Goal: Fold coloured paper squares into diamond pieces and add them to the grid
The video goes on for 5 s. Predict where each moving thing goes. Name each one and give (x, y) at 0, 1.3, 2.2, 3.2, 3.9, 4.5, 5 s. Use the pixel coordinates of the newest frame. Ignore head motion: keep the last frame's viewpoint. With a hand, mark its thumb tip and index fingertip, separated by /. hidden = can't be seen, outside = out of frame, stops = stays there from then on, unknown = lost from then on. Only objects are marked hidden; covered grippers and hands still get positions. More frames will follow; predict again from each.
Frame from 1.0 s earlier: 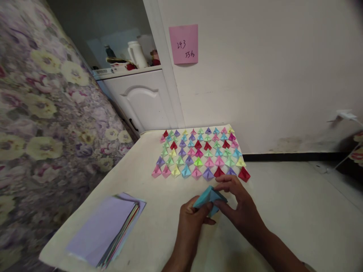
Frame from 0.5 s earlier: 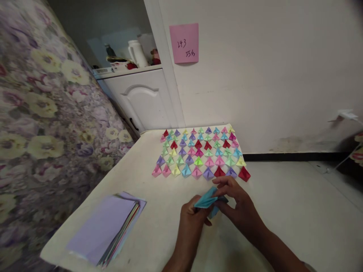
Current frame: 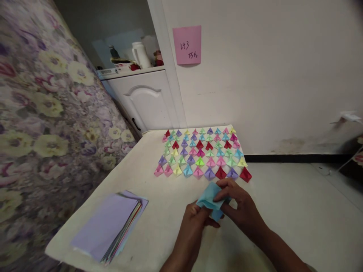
light blue folded paper: (213, 199) (213, 202) (215, 200) (222, 205) (224, 208) (223, 214) (217, 205)
left hand: (214, 204)/(222, 205) (212, 199)/(217, 211) (211, 196)/(215, 204) (222, 207)/(223, 203) (223, 210)/(219, 207) (221, 210)/(216, 206) (214, 202)/(208, 202)
right hand: (222, 204)/(216, 204) (224, 205)/(217, 196) (217, 201)/(216, 192) (222, 190)/(225, 197) (221, 197)/(222, 199) (216, 200)/(211, 198) (224, 194)/(222, 180)

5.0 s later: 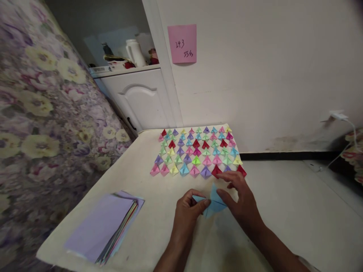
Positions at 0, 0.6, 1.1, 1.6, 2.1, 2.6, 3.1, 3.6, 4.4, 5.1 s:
light blue folded paper: (212, 202) (205, 204) (210, 209) (208, 201) (207, 198) (207, 197) (210, 197) (209, 196) (211, 201) (206, 203)
left hand: (210, 200)/(204, 201) (207, 196)/(204, 203) (205, 195)/(204, 204) (213, 202)/(211, 206) (210, 199)/(210, 199) (209, 198)/(209, 197) (213, 202)/(211, 200) (214, 202)/(211, 198) (206, 198)/(211, 194) (202, 211)/(205, 202)
right hand: (219, 191)/(217, 178) (209, 202)/(209, 202) (211, 204)/(214, 207) (213, 199)/(215, 201) (215, 199)/(214, 195) (218, 198)/(213, 196) (215, 201)/(212, 198) (214, 201)/(213, 203) (215, 208)/(209, 206) (207, 216)/(202, 215)

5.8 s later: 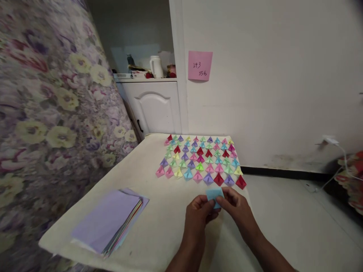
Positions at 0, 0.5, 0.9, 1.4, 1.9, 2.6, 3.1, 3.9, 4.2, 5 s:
light blue folded paper: (215, 197) (221, 199) (220, 203) (216, 200) (216, 198) (214, 197) (213, 196) (213, 196) (210, 194) (209, 194)
left hand: (215, 200)/(214, 202) (223, 203)/(223, 208) (225, 206)/(225, 209) (219, 200)/(220, 207) (220, 199)/(219, 208) (216, 201)/(218, 205) (213, 201)/(217, 203) (211, 192)/(213, 203) (208, 190)/(211, 201) (212, 194)/(213, 201)
right hand: (217, 198)/(217, 192) (221, 194)/(223, 201) (219, 196)/(222, 202) (222, 197)/(222, 189) (222, 198)/(222, 196) (219, 201)/(216, 200) (221, 203)/(214, 199) (217, 202)/(214, 194) stops

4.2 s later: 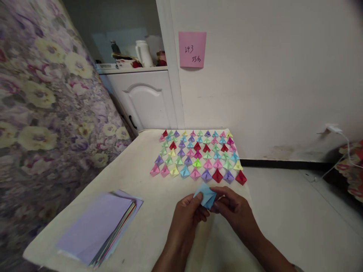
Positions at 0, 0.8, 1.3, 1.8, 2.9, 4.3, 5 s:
light blue folded paper: (206, 196) (205, 195) (205, 195) (208, 196) (218, 203) (213, 204) (210, 204)
left hand: (203, 192)/(207, 203) (208, 196)/(210, 203) (208, 198)/(209, 202) (211, 199)/(211, 202) (220, 206)/(218, 212) (213, 202)/(208, 206) (207, 194)/(208, 207)
right hand: (215, 204)/(211, 191) (213, 205)/(211, 192) (212, 205)/(211, 195) (211, 199)/(215, 203) (220, 193)/(224, 200) (213, 202)/(216, 205) (213, 201)/(216, 206)

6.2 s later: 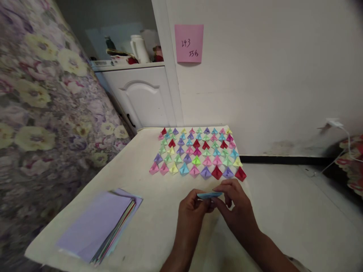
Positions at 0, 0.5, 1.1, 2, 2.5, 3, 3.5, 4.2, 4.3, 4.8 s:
light blue folded paper: (209, 196) (209, 197) (208, 196) (212, 194) (212, 195) (214, 198) (215, 201) (209, 198) stops
left hand: (213, 199)/(210, 200) (213, 200)/(211, 203) (210, 202)/(211, 196) (211, 198)/(206, 199) (212, 198)/(208, 200) (215, 198)/(216, 205) stops
right hand: (217, 198)/(214, 193) (217, 199)/(216, 199) (212, 202)/(207, 200) (214, 200)/(213, 199) (215, 196)/(215, 194) (215, 195)/(218, 199) (219, 190)/(217, 192) (216, 200)/(215, 201) stops

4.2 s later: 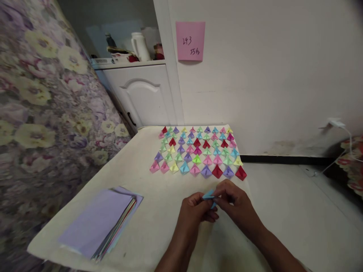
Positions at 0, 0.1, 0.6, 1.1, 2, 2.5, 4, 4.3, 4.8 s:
left hand: (215, 201)/(214, 202) (215, 201)/(213, 202) (215, 200)/(215, 203) (212, 196)/(217, 203) (206, 193)/(211, 200) (206, 195)/(209, 197) (211, 197)/(212, 199) (210, 198)/(210, 201) (216, 202)/(216, 206)
right hand: (216, 198)/(215, 199) (217, 199)/(213, 201) (216, 200)/(213, 201) (215, 197)/(215, 199) (212, 203)/(205, 201) (215, 204)/(203, 195) (210, 198)/(212, 201) (210, 198)/(213, 201) (215, 192)/(216, 198)

